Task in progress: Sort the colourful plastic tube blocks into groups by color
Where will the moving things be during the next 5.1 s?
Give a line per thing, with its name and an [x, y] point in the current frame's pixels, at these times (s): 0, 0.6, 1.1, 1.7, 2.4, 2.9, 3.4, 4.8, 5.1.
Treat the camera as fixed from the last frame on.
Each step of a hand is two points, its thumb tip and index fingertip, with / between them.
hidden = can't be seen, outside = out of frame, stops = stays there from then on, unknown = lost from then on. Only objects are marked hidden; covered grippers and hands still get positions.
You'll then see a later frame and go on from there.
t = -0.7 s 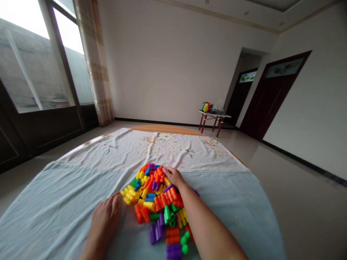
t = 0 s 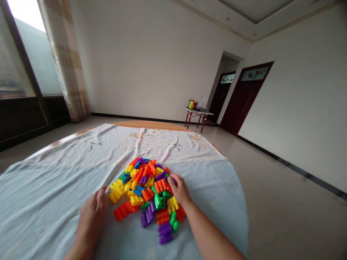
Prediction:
pile of colourful tube blocks: [146, 191] [138, 193] [138, 193] [137, 192] stops
left hand: [103, 191]/[108, 189] [100, 192]/[106, 189] [101, 191]/[107, 190] [91, 194]/[100, 191] [92, 193]/[101, 191] [95, 191]/[103, 192] [99, 189]/[104, 190] [100, 194]/[102, 193] [100, 194]/[102, 194]
right hand: [170, 178]/[169, 175] [158, 175]/[161, 171] [161, 174]/[162, 169] outside/[146, 198] [139, 227]/[152, 186] [171, 183]/[173, 176] [177, 184]/[180, 178] [169, 185]/[164, 179] [157, 185]/[154, 175]

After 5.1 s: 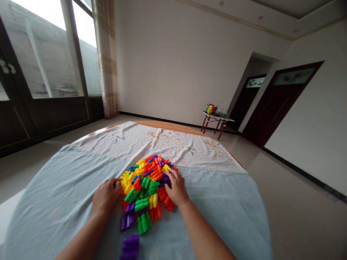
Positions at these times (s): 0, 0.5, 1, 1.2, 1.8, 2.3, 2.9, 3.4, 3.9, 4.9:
purple tube block: [167, 178] [182, 181] [194, 192] [195, 193] [190, 186] [191, 161] stops
yellow tube block: [166, 168] [166, 168] [166, 168] [166, 168] [166, 168] [166, 168] [166, 168] [166, 168] [169, 174] [194, 183]
right hand: [168, 184]/[166, 174] [181, 185]/[181, 176] [193, 190]/[190, 182] [193, 187]/[196, 180] [192, 190]/[190, 180] [193, 165]/[190, 159] [186, 168]/[184, 162] [173, 178]/[171, 177] [173, 177]/[170, 172] [198, 186]/[193, 179]

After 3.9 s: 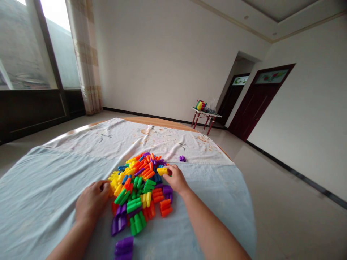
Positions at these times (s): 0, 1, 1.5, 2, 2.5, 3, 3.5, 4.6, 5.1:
yellow tube block: [162, 171] [187, 178] [192, 180] [191, 179] [189, 180] [190, 181] stops
orange tube block: [158, 195] [158, 195] [158, 195] [158, 195] [158, 195] [158, 195] [158, 195] [170, 177] [171, 181]
right hand: [166, 174]/[164, 169] [192, 180]/[186, 174] [191, 184]/[191, 176] [189, 183]/[190, 174] [187, 181]/[185, 175] [189, 184]/[186, 176] [160, 198]/[155, 192] [175, 181]/[174, 177] [171, 185]/[170, 178]

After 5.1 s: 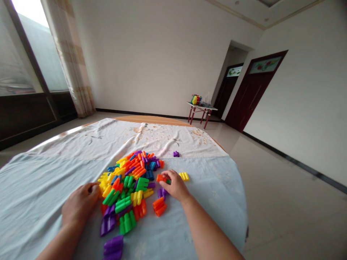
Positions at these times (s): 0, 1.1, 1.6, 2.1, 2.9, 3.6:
orange tube block: [162, 178] [196, 168] [201, 154] stops
right hand: [162, 182]/[161, 175] [197, 171]/[196, 165] [204, 155]/[201, 154] [201, 155]/[196, 150] [145, 179]/[134, 173] [141, 194]/[136, 188]

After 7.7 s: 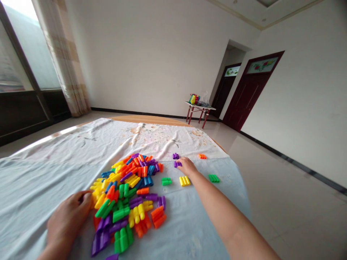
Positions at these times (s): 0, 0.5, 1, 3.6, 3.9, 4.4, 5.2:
green tube block: [166, 181] [166, 181] [167, 182] [210, 169] stops
right hand: [179, 167]/[176, 163] [179, 164]/[176, 159] [168, 186]/[164, 180] [212, 169]/[205, 166] [184, 180]/[177, 175] [147, 218]/[143, 206] [147, 216]/[142, 208]

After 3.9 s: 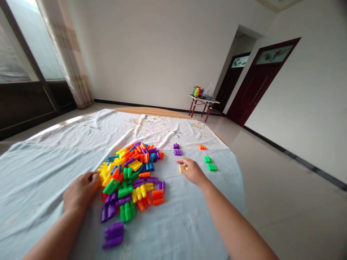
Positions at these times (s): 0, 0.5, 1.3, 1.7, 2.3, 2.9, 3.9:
yellow tube block: [139, 193] [140, 194] [141, 190] [160, 174] [160, 172] [180, 171] [194, 166]
right hand: [183, 167]/[176, 162] [147, 196]/[144, 186] [147, 195]/[144, 188] [166, 176]/[164, 169] [163, 177]/[160, 167] [184, 178]/[179, 166] [198, 171]/[193, 163]

